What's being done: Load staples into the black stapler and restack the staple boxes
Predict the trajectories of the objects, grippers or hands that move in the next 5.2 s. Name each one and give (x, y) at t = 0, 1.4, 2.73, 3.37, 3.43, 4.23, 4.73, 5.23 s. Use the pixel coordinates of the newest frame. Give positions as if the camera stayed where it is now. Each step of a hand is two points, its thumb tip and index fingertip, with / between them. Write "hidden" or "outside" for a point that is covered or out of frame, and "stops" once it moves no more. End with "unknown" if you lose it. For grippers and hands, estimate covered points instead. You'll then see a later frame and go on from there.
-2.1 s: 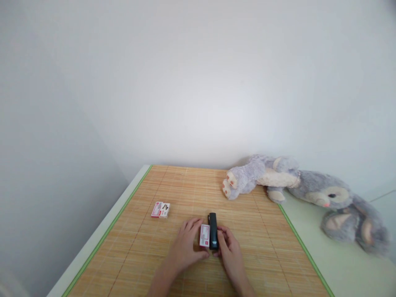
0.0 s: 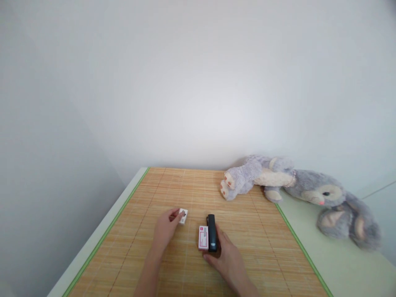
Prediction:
black stapler: (212, 233) (261, 231) (266, 229) stops
slim red and white staple box: (203, 237) (254, 232) (261, 236) stops
small white box with stapler picture: (183, 216) (248, 220) (252, 218) stops
left hand: (182, 212)/(181, 210) (255, 236)/(243, 214) (197, 248)/(196, 226) (200, 245)/(198, 223) stops
right hand: (210, 256)/(215, 224) (262, 250)/(255, 230) (233, 278)/(229, 264) (210, 250)/(217, 230) stops

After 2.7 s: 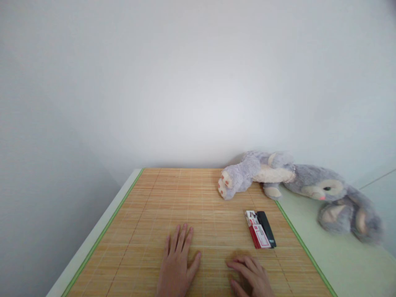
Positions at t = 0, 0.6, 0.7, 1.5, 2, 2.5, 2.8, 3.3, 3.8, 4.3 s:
right hand: (233, 283)/(228, 267) (207, 253)/(215, 232) (207, 253)/(215, 231) (207, 253)/(213, 232) (207, 254)/(213, 233) (208, 254)/(213, 233) (208, 254)/(213, 232) (218, 252)/(219, 231) stops

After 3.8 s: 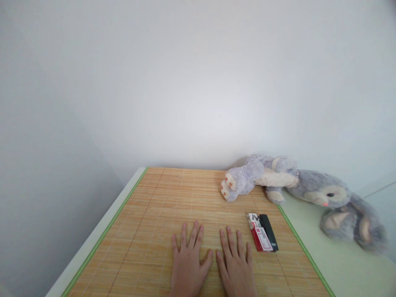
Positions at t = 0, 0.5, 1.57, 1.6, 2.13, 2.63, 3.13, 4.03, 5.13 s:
black stapler: (269, 232) (269, 232) (269, 232) (269, 232) (269, 233) (212, 234) (230, 237) (230, 238) (206, 228)
larger red and grey staple box: (257, 241) (257, 241) (257, 241) (257, 241) (257, 241) (257, 241) (257, 241) (257, 241) (212, 263)
slim red and white staple box: (264, 238) (264, 238) (264, 238) (264, 238) (264, 239) (230, 238) (198, 237) (180, 204) (180, 204)
small white box with stapler picture: (253, 220) (253, 220) (253, 220) (253, 220) (257, 222) (244, 223) (207, 225) stops
left hand: (207, 251)/(204, 227) (206, 251)/(204, 227) (206, 249)/(204, 226) (207, 248)/(204, 226) (266, 235)/(250, 215) unknown
right hand: (220, 253)/(222, 232) (221, 253)/(222, 232) (220, 252)/(221, 232) (220, 252)/(222, 232) (277, 227)/(270, 218) (214, 233)/(215, 220) (230, 232)/(230, 223) (230, 234)/(231, 225) (209, 230)/(207, 222)

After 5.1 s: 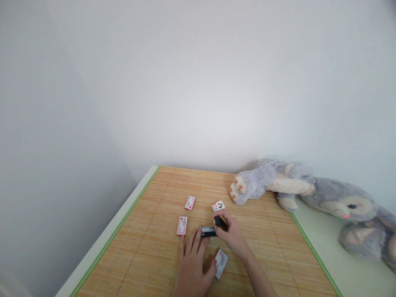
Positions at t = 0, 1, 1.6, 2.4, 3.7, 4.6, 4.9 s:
black stapler: (215, 228) (227, 231) (227, 231) (227, 231) (227, 231) (211, 226) (215, 226)
larger red and grey staple box: (220, 263) (219, 250) (216, 250) (211, 247) (215, 250) (215, 251) (208, 251)
left hand: (211, 262)/(212, 239) (210, 258)/(214, 244) (204, 261)/(203, 239) (202, 256)/(206, 240) (214, 261)/(211, 238) (219, 260)/(211, 234) (209, 254)/(206, 245)

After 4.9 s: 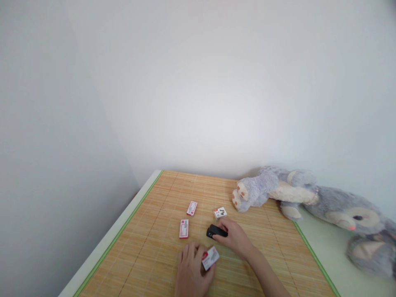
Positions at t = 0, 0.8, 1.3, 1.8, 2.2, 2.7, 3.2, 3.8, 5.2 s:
black stapler: (217, 233) (236, 253) (235, 249) (235, 251) (236, 253) (232, 245) (231, 213) (213, 224) (191, 234)
larger red and grey staple box: (210, 258) (191, 225) (199, 241) (211, 265) (197, 257) (200, 239) (197, 242) (194, 236) (180, 239)
slim red and white staple box: (192, 208) (193, 208) (202, 222) (202, 223) (202, 223) (203, 220) (198, 223) (188, 217) (178, 222)
small white box with stapler picture: (220, 213) (220, 213) (220, 213) (220, 213) (220, 213) (220, 213) (219, 212) (199, 218) (186, 223)
left hand: (210, 261)/(208, 252) (192, 226)/(194, 209) (201, 241)/(203, 225) (202, 267)/(210, 253) (196, 265)/(201, 248) (201, 236)/(205, 220) (199, 240)/(199, 222) (195, 234)/(191, 215) (183, 233)/(182, 220)
right hand: (217, 237)/(221, 234) (234, 257)/(235, 245) (234, 255)/(233, 244) (234, 254)/(233, 247) (234, 255)/(233, 247) (234, 260)/(235, 235) (233, 223)/(230, 213) (217, 234)/(213, 222) (190, 256)/(190, 228)

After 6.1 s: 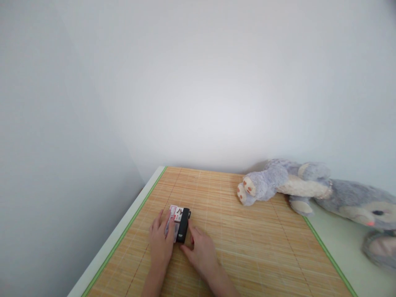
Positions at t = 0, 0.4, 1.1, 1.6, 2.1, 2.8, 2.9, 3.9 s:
left hand: (171, 223)/(171, 212) (216, 253)/(218, 232) (221, 253)/(221, 231) (220, 253)/(221, 231) (220, 253)/(221, 231) (220, 253)/(221, 231) (220, 253)/(221, 231) (230, 275)/(233, 253)
right hand: (186, 247)/(189, 221) (233, 265)/(235, 241) (231, 261)/(236, 240) stops

